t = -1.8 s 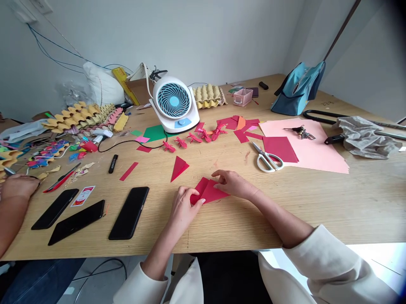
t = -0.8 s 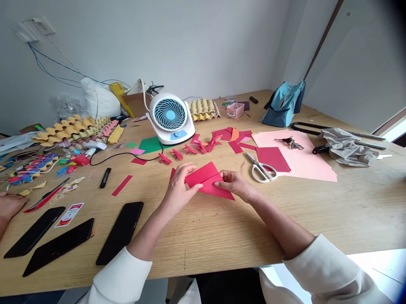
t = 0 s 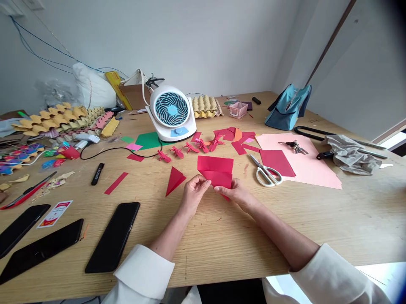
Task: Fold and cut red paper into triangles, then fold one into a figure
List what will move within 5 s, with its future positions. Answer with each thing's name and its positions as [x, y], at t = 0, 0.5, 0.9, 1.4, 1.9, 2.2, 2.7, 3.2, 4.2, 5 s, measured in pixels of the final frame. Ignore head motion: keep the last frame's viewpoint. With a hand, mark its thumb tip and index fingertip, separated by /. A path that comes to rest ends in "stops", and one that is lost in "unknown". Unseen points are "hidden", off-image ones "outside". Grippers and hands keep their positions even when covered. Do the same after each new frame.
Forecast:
folded red paper triangle: [216, 172] [217, 174] [214, 177] [214, 175] [204, 172] [205, 171] [194, 176] [199, 182] [222, 207] [228, 203]
left hand: [212, 181]/[207, 186] [213, 183]/[208, 188] [201, 177]/[197, 183] [201, 177]/[197, 181] [196, 175]/[192, 177] [200, 177]/[197, 179] [189, 172]/[185, 173] [191, 173]/[190, 173] [217, 192]/[217, 200] [221, 200]/[226, 200]
right hand: [214, 188]/[216, 187] [212, 190]/[217, 191] [212, 192]/[215, 192] [212, 189]/[221, 193] [210, 194]/[221, 198] [210, 195]/[219, 199] [214, 195]/[216, 198] [261, 169]/[268, 168] [219, 189]/[220, 191] [225, 184]/[231, 187]

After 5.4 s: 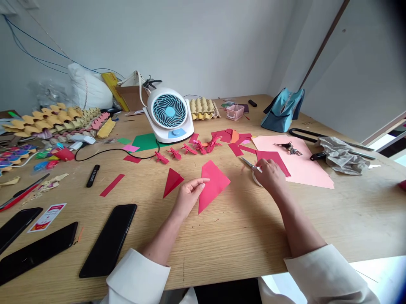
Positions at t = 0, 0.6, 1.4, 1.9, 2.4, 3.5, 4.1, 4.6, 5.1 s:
folded red paper triangle: [212, 183] [200, 177] [184, 166] [186, 166] [189, 171] [189, 173] [189, 173] [189, 173] [192, 177]
white-handled scissors: [254, 170] [246, 165] [215, 192] [215, 189] stops
left hand: [206, 184]/[209, 180] [194, 178]/[195, 169] [181, 173]/[177, 160] [182, 174]/[181, 164] [186, 178]/[186, 168] [186, 178]/[186, 168] [185, 176]/[186, 168] [184, 176]/[186, 169] [188, 178]/[190, 170]
right hand: [254, 168]/[256, 167] [247, 168]/[251, 170] [213, 200]/[219, 204] [214, 195]/[220, 200] [214, 196]/[221, 202] stops

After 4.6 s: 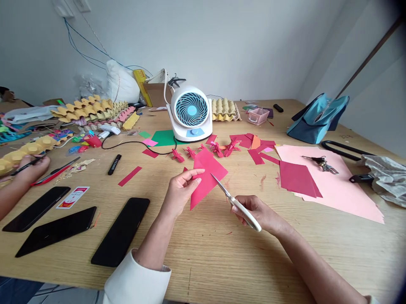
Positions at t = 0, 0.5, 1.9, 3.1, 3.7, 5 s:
folded red paper triangle: [206, 177] [211, 180] [214, 186] [218, 190] [218, 190] [214, 202]
left hand: [202, 180]/[203, 171] [206, 182]/[208, 173] [210, 184]/[213, 178] [212, 187]/[216, 181] stops

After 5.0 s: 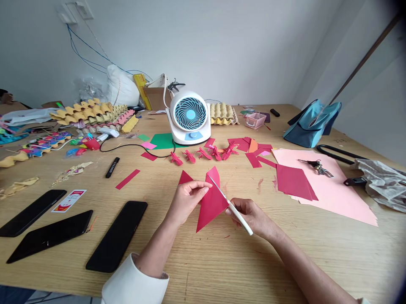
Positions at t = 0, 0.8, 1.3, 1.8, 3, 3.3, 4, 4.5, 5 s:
folded red paper triangle: [210, 204] [214, 209] [199, 196] [180, 189] [174, 194] stops
white-handled scissors: [232, 207] [233, 208] [239, 193] [256, 185] [261, 183] stops
red rectangular paper offcut: [214, 177] [219, 180] [212, 192] [212, 192] [212, 192] [212, 192] [212, 192] [220, 195] [226, 197]
red square paper sheet: [295, 182] [295, 182] [295, 182] [295, 182] [295, 182] [295, 182] [292, 177] [232, 177] [199, 176]
left hand: [209, 188]/[211, 187] [211, 191]/[214, 190] [196, 180]/[196, 176] [174, 177]/[177, 173] [195, 183]/[195, 173] [216, 200]/[217, 189] [225, 206]/[226, 193] [223, 195]/[223, 181] [204, 180]/[197, 171]
right hand: [224, 212]/[233, 218] [227, 209]/[236, 218] [235, 197]/[245, 205] [258, 189]/[262, 189] [259, 186]/[262, 185] [277, 178]/[284, 176] [302, 185]/[307, 186] [253, 179]/[253, 182] [228, 207]/[230, 194]

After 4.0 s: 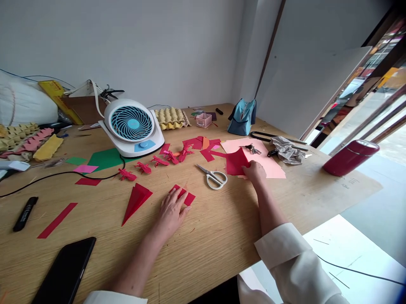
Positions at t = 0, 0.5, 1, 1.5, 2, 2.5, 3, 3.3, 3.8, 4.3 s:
red rectangular paper offcut: [185, 196] [186, 196] [187, 197] [189, 192] [182, 169] [192, 162] [203, 153] [195, 158] stops
red square paper sheet: [237, 162] [186, 178] [153, 186] [154, 186] [146, 186] [148, 186] [156, 187] [166, 190] stops
left hand: [188, 205]/[188, 193] [180, 196]/[180, 184] [159, 189]/[150, 182] [157, 189]/[150, 181] [149, 188]/[142, 181] [147, 189]/[145, 182] [156, 190]/[152, 183] [165, 193]/[163, 186] [171, 195]/[171, 189] [169, 193]/[166, 188]
right hand: [244, 167]/[248, 166] [202, 174]/[205, 176] [191, 206]/[191, 193] [196, 196]/[195, 196] [201, 178]/[200, 177] unknown

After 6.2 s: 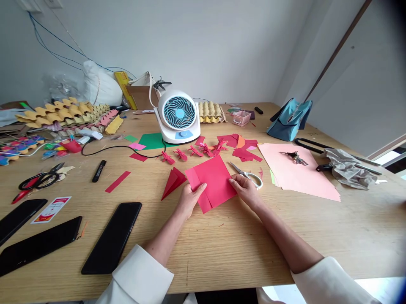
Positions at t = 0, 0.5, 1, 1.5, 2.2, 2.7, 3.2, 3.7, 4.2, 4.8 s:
red square paper sheet: [200, 189] [202, 191] [214, 182] [216, 181] hidden hidden [228, 194] stops
red square paper sheet: [216, 181] [218, 183] [228, 175] [228, 177] [219, 186] [219, 188] [214, 180] [220, 195] [215, 182] [214, 173]
left hand: [207, 183]/[206, 181] [209, 185]/[207, 183] [210, 187]/[201, 181] [212, 190]/[207, 184] [209, 194]/[215, 177] [208, 195]/[216, 181] [209, 188]/[209, 178] [212, 190]/[209, 191] [209, 186]/[209, 179] [207, 184]/[201, 195]
right hand: [229, 178]/[232, 186] [226, 183]/[229, 189] [237, 176]/[238, 179] [238, 177]/[244, 183] [228, 181]/[228, 172] [229, 183]/[226, 183] [240, 172]/[233, 172] [230, 184]/[226, 176] [230, 180]/[230, 169] [228, 185]/[227, 186]

